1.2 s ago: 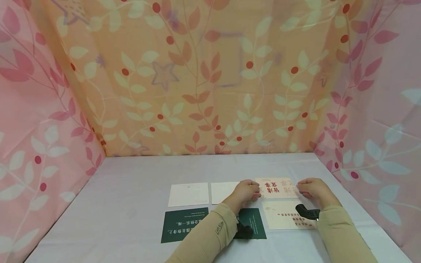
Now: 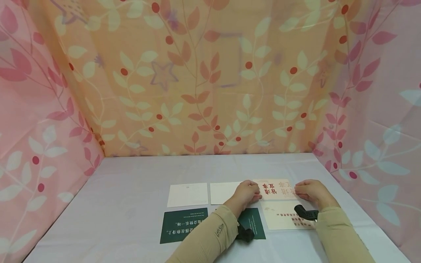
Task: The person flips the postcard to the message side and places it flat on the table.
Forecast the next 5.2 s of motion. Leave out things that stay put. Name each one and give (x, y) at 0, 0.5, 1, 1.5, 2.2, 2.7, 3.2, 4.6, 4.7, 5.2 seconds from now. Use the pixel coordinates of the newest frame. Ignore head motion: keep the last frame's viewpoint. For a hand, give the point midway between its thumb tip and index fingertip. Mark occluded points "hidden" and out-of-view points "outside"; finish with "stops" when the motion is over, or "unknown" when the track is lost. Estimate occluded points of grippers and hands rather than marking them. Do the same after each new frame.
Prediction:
pink postcard with large red characters: (274, 189) (274, 189) (274, 189) (275, 189) (276, 188) (276, 188) (276, 186) (274, 181) stops
right hand: (296, 190) (297, 190) (296, 190) (297, 190) (296, 190) (296, 190) (294, 190) (293, 183) stops

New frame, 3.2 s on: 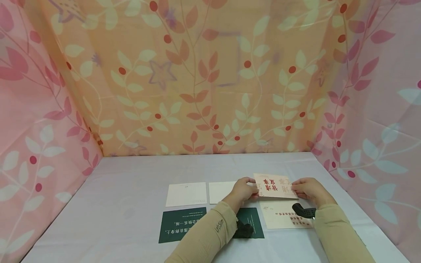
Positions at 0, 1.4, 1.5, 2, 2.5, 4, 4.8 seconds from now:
left hand: (258, 186) (254, 186) (254, 185) (251, 183) stops
right hand: (292, 189) (292, 182) (292, 182) (290, 180) (289, 182) stops

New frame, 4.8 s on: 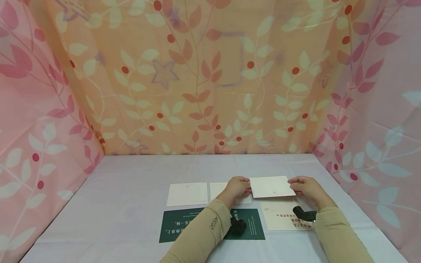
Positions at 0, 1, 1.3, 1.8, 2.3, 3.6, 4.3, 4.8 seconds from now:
left hand: (250, 184) (250, 184) (249, 184) (249, 184) (249, 185) (257, 199) (260, 207) (259, 203)
right hand: (289, 185) (290, 187) (289, 187) (289, 188) (291, 188) (307, 201) (308, 205) (308, 206)

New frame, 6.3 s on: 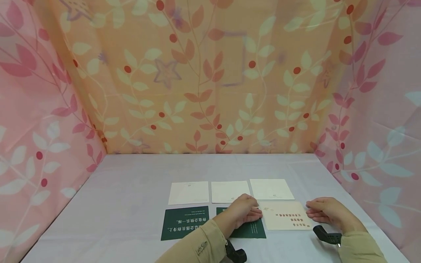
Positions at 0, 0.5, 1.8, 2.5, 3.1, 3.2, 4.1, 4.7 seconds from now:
left hand: (257, 203) (257, 202) (258, 202) (256, 200) (265, 206) (266, 207) (271, 212) (270, 209)

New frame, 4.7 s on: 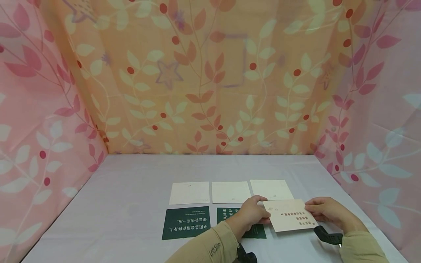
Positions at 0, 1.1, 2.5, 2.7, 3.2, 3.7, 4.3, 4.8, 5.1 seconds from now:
cream postcard with small red text: (290, 215) (289, 209) (291, 203) (291, 203) (293, 208) (291, 211) (289, 211) (290, 214) (290, 216)
right hand: (305, 209) (307, 206) (312, 204) (312, 203) (314, 205) (314, 209) (313, 209) (311, 210) (311, 213)

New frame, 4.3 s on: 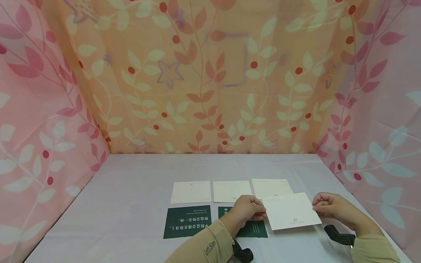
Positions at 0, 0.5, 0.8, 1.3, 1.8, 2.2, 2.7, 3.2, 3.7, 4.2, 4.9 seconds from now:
left hand: (265, 210) (265, 211) (264, 212) (262, 213) (262, 212) (262, 211) (262, 210) (256, 205) (241, 199) (225, 196) (213, 200)
right hand: (314, 209) (313, 210) (313, 213) (310, 215) (309, 217) (309, 216) (309, 215) (302, 205) (279, 197) (265, 199) (263, 204)

